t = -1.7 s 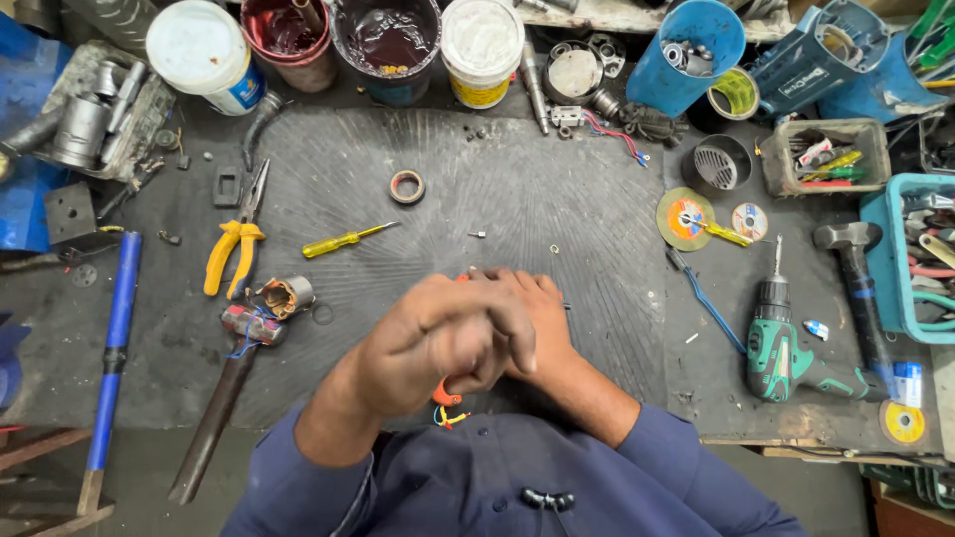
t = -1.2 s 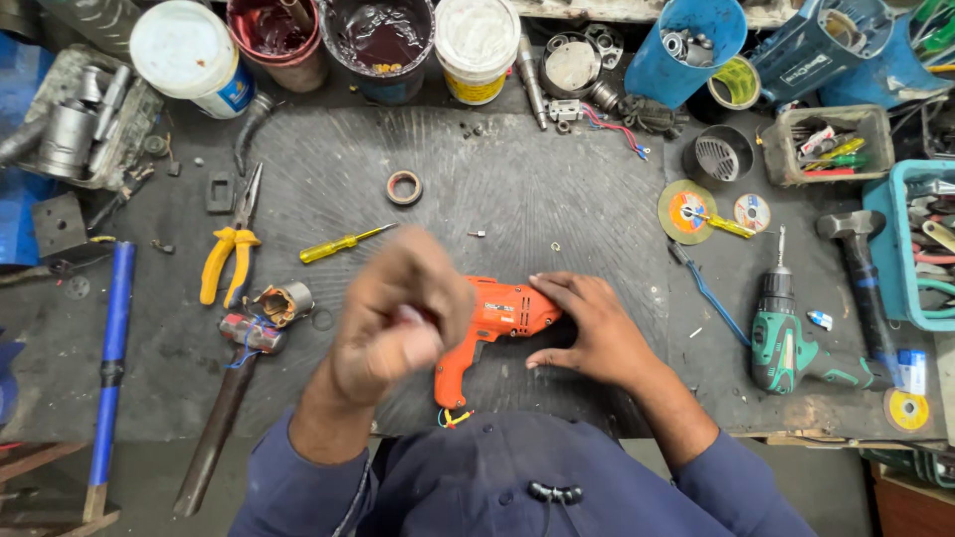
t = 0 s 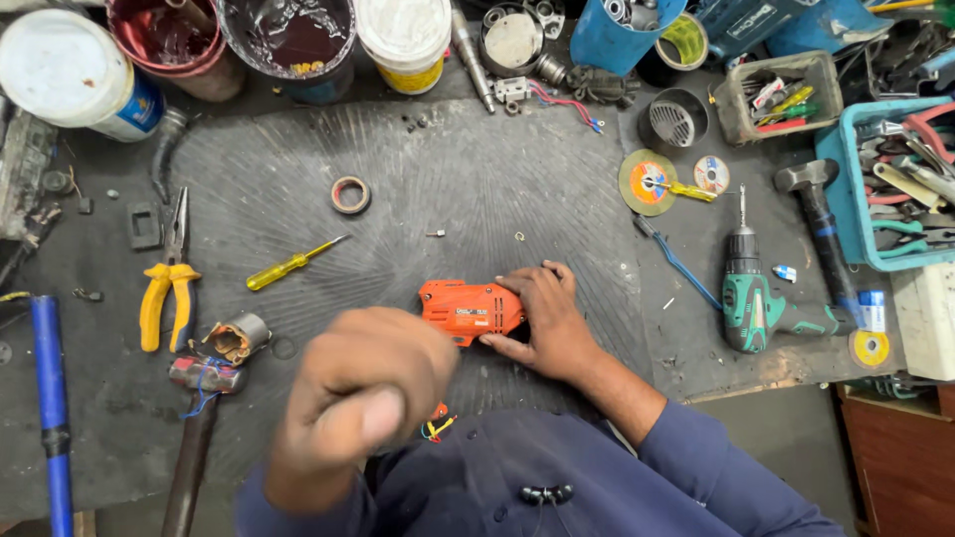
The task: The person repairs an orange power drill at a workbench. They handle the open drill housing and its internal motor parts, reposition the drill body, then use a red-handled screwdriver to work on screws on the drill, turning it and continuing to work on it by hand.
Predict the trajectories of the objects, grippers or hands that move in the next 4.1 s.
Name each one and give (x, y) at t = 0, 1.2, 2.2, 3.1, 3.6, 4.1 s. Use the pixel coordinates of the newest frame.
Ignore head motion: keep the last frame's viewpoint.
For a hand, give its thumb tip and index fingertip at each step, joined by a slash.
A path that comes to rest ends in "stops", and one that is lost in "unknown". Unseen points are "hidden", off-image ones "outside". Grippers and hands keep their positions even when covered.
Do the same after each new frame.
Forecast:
orange power drill: (466, 313) (462, 318) (459, 319) (463, 314) (476, 312) (433, 314)
red-handled screwdriver: hidden hidden hidden (454, 402) (477, 361) (554, 394)
left hand: (405, 421)/(412, 425) (374, 432)/(407, 429) (361, 428)/(347, 430) (478, 412)/(460, 384) (498, 369)/(473, 345) (587, 409)/(574, 344)
right hand: (484, 340)/(503, 279) (485, 348)/(504, 286) (483, 347)/(501, 282) (481, 341)/(487, 279) stops

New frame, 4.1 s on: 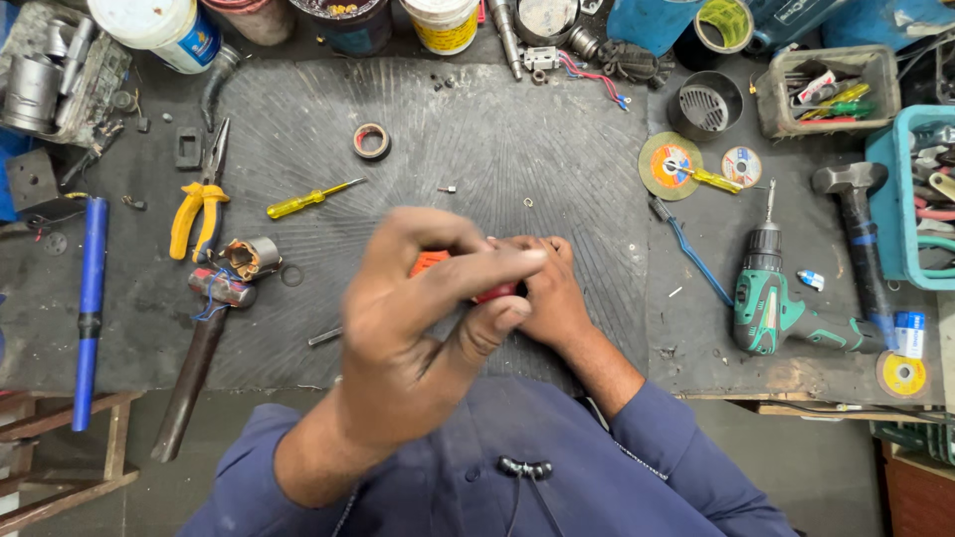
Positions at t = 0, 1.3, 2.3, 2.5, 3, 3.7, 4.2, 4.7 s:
orange power drill: (436, 268) (430, 268) (452, 257) (460, 263) (463, 270) (431, 351) stops
red-handled screwdriver: (495, 292) (508, 316) (515, 270) (543, 284) (520, 246) hidden hidden hidden
left hand: (526, 312)/(521, 246) (455, 287)/(524, 293) (488, 289)/(491, 271) (487, 288)/(495, 272) (487, 280)/(503, 262) (505, 287)/(508, 254) (500, 288)/(504, 247) (492, 285)/(499, 255)
right hand: (485, 289)/(489, 246) (496, 294)/(504, 260) (595, 261)/(490, 238) (607, 329)/(531, 274) (458, 213)/(449, 195) (446, 262)/(467, 292) (455, 295)/(463, 328) (457, 239)/(450, 283)

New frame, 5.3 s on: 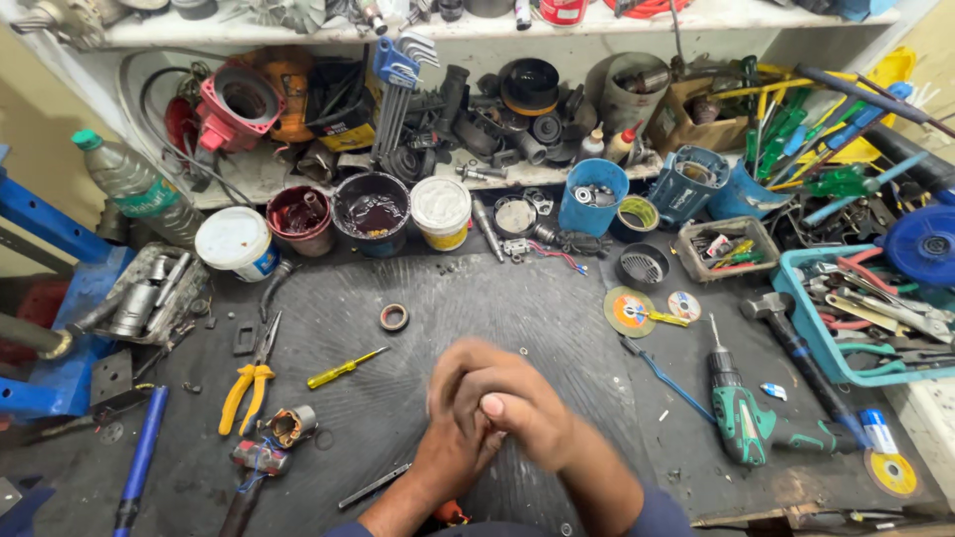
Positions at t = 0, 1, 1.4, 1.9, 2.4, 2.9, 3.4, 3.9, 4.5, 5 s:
orange power drill: (451, 509) (456, 409) (459, 413) (463, 424) (471, 415) (455, 413) (458, 412) (491, 417) stops
red-handled screwdriver: hidden hidden hidden hidden (504, 475) (510, 403) (495, 414) (480, 425) (486, 399) (499, 422)
left hand: (498, 433)/(492, 396) (549, 439)/(568, 442) (544, 423)/(546, 434) (539, 405)/(545, 420) (533, 513)/(521, 506) (536, 414)/(544, 412) (515, 446)/(509, 454) (502, 455)/(509, 376) (516, 422)/(496, 361) (528, 446)/(521, 381)
right hand: (497, 403)/(483, 423) (491, 443)/(485, 404) (505, 430)/(496, 392) (512, 435)/(501, 394) (513, 433)/(494, 395) (509, 437)/(503, 392) (505, 443)/(493, 400) (525, 436)/(518, 380) (525, 427)/(517, 384) (525, 427)/(515, 383)

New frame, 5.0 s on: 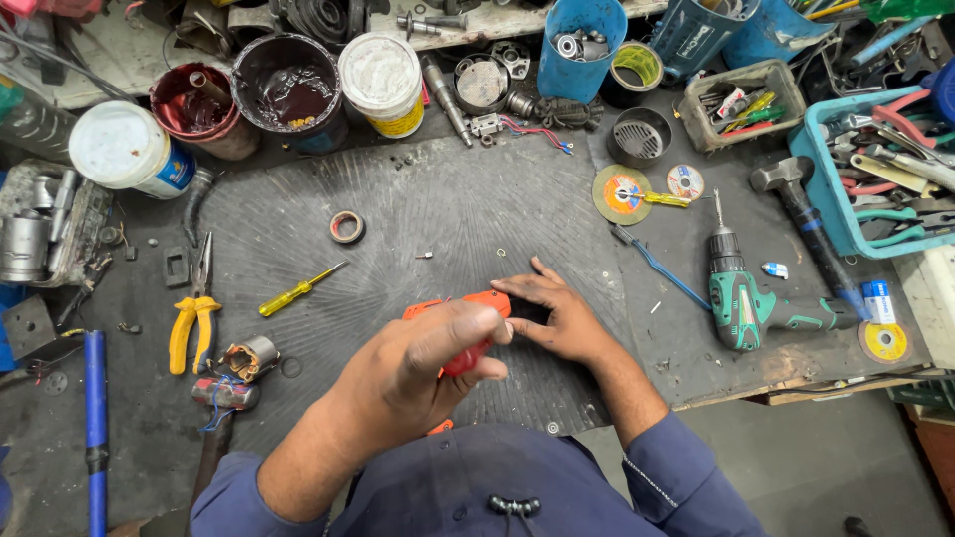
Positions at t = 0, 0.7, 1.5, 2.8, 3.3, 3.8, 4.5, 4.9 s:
orange power drill: (466, 316) (479, 310) (445, 328) (440, 334) (440, 323) (424, 331) (422, 344) (416, 344)
red-handled screwdriver: (464, 358) (527, 352) (570, 332) (540, 340) (543, 345) (528, 342) (528, 337) (534, 324)
left hand: (503, 373)/(484, 313) (547, 380)/(560, 310) (572, 299)/(594, 322) (528, 152)/(529, 143) (500, 356)/(500, 318) (508, 331)/(518, 296) (510, 320)/(510, 309) (525, 318)/(523, 304)
right hand: (507, 328)/(493, 284) (510, 325)/(497, 285) (519, 327)/(514, 282) (538, 369)/(530, 280) (525, 382)/(541, 341) (634, 313)/(511, 312) (581, 354)/(529, 351) (572, 325)/(562, 291)

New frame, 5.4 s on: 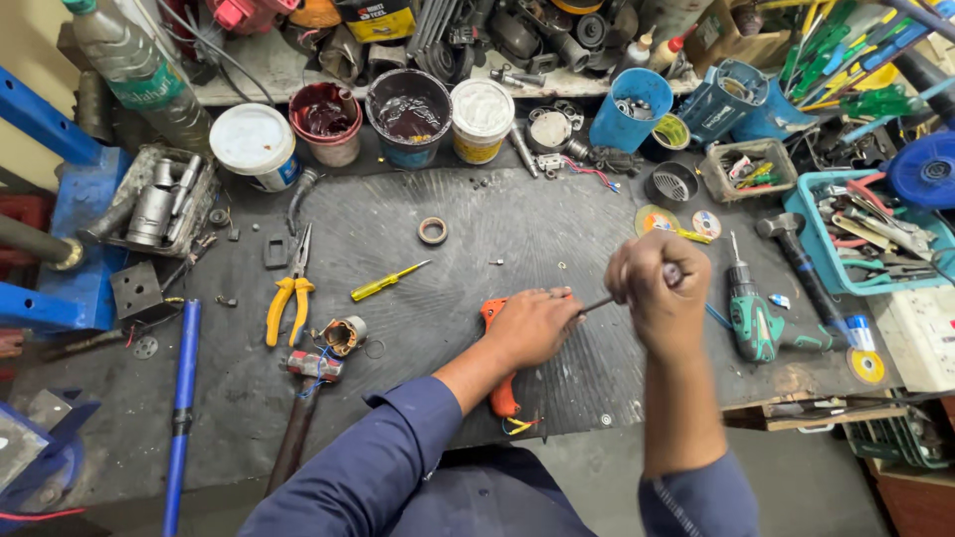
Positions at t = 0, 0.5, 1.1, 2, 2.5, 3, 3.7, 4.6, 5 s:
orange power drill: (507, 328) (516, 324) (521, 317) (532, 311) (529, 312) (527, 314) (527, 315) (542, 312) (543, 311)
red-handled screwdriver: (634, 289) (619, 305) (626, 302) (637, 297) (630, 301) (629, 300) (620, 284) (639, 285) (655, 276)
left hand: (583, 321)/(579, 310) (572, 327)/(567, 315) (567, 327)/(562, 315) (570, 331)/(569, 312) (568, 334)/(571, 305) (564, 332)/(567, 306) (565, 331)/(566, 308) (552, 343)/(555, 295) (555, 342)/(552, 291)
right hand: (644, 252)/(640, 271) (654, 281)/(642, 324) (648, 261)/(621, 301) (689, 290)/(668, 320) (684, 312)/(670, 335) (664, 300)/(657, 324) (649, 253)/(614, 285) (699, 245)/(673, 292) (718, 235)/(665, 274)

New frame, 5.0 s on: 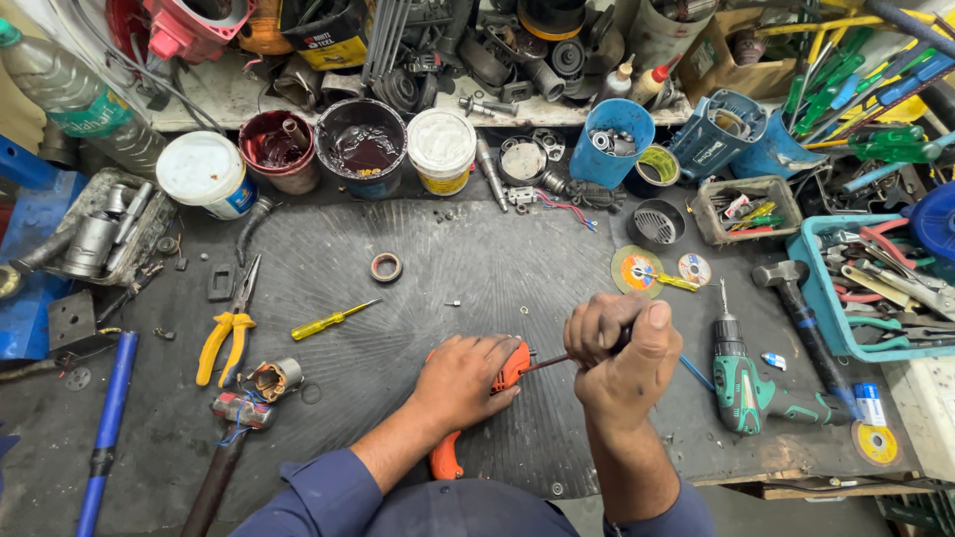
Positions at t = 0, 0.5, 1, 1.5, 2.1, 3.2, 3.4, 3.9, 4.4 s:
red-handled screwdriver: (597, 348) (586, 359) (593, 387) (669, 382) (641, 346) (574, 323) (567, 328) (580, 397) (589, 340)
right hand: (666, 308)/(612, 344) (617, 349)/(569, 351) (629, 371)/(583, 403) (772, 382)/(662, 398) (723, 333)/(640, 362) (616, 351)/(552, 317) (553, 343)/(570, 309) (616, 337)/(579, 350) (621, 354)/(597, 342)

